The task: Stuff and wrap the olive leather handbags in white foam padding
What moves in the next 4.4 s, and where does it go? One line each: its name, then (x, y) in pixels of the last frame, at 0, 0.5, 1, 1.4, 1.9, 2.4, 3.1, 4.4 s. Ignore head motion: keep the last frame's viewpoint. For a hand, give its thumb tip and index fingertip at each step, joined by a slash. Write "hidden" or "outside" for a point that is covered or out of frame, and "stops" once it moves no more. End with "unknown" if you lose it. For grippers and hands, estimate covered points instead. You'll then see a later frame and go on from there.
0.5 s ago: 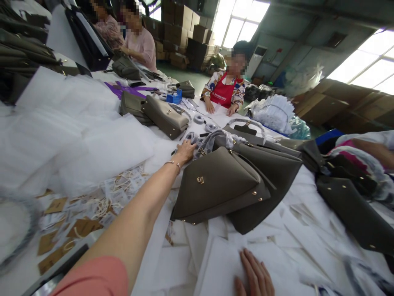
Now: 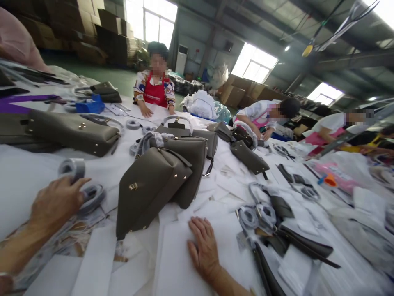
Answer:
olive leather handbag with gold clasp: (150, 187) (150, 187) (150, 187) (194, 193) (185, 189) stops
coiled strap in white wrapping: (72, 169) (81, 181) (50, 208) (12, 240) (12, 240) (12, 240) (12, 240) hidden
coiled strap in white wrapping: (90, 197) (91, 206) outside outside outside outside outside hidden
coiled strap in white wrapping: (136, 149) (136, 149) (136, 149) (136, 149) hidden hidden (164, 209) outside
left hand: (88, 188)/(95, 176) (95, 195)/(94, 191) (94, 194)/(97, 186) (197, 167)/(194, 162) (135, 151)/(138, 145) (134, 153)/(137, 153) (166, 216)/(162, 217) unknown

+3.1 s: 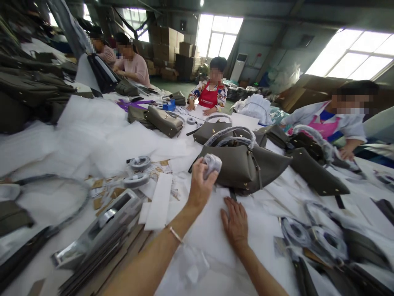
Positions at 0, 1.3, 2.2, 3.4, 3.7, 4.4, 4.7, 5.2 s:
coiled strap in white wrapping: (212, 165) outside outside outside outside outside outside outside

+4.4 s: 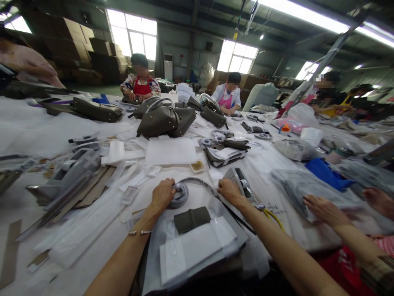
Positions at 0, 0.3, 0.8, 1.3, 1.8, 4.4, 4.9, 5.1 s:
left hand: (174, 189)/(174, 187) (176, 188)/(176, 186) (109, 217)/(112, 211) (175, 189)/(174, 187) (174, 190)/(174, 187) (175, 188)/(172, 186) (174, 186)/(173, 184) (173, 185)/(174, 182)
right hand: (220, 190)/(220, 189) (221, 184)/(221, 188) (189, 187)/(185, 179) (187, 185)/(185, 173) unknown

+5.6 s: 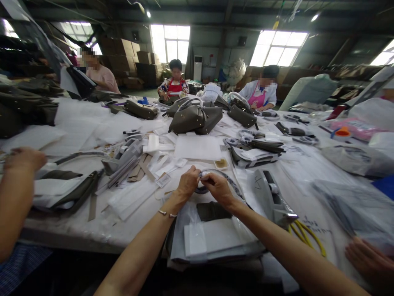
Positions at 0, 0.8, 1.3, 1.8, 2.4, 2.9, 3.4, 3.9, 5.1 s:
right hand: (204, 180)/(202, 181) (202, 172)/(204, 162) (202, 173)/(198, 171) (201, 181)/(198, 176) (200, 178)/(199, 176) (197, 179)/(199, 180) (196, 171)/(199, 175) (199, 178)/(198, 183) (203, 181)/(198, 182)

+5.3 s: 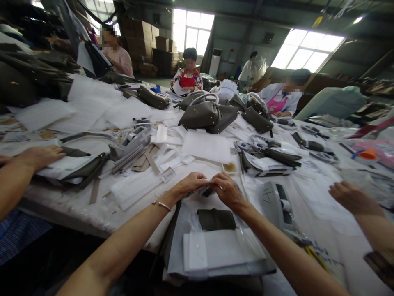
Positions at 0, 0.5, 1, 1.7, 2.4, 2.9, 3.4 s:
left hand: (210, 183)/(207, 184) (209, 191)/(211, 188) (211, 199)/(213, 200) (211, 201)/(213, 201) (210, 202)/(211, 201) (211, 202)/(212, 200) (210, 200)/(212, 195)
right hand: (210, 184)/(208, 186) (211, 191)/(213, 189) (213, 204)/(217, 197) (311, 237)/(303, 235) unknown

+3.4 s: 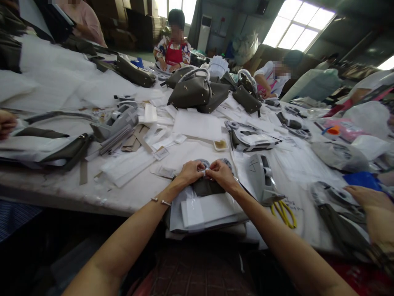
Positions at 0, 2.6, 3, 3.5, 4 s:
coiled strap in white wrapping: (203, 168) (196, 158) stops
right hand: (205, 172)/(210, 169) (207, 155)/(203, 149) (215, 223)/(212, 192) (230, 231)/(226, 239) (229, 206)/(219, 217)

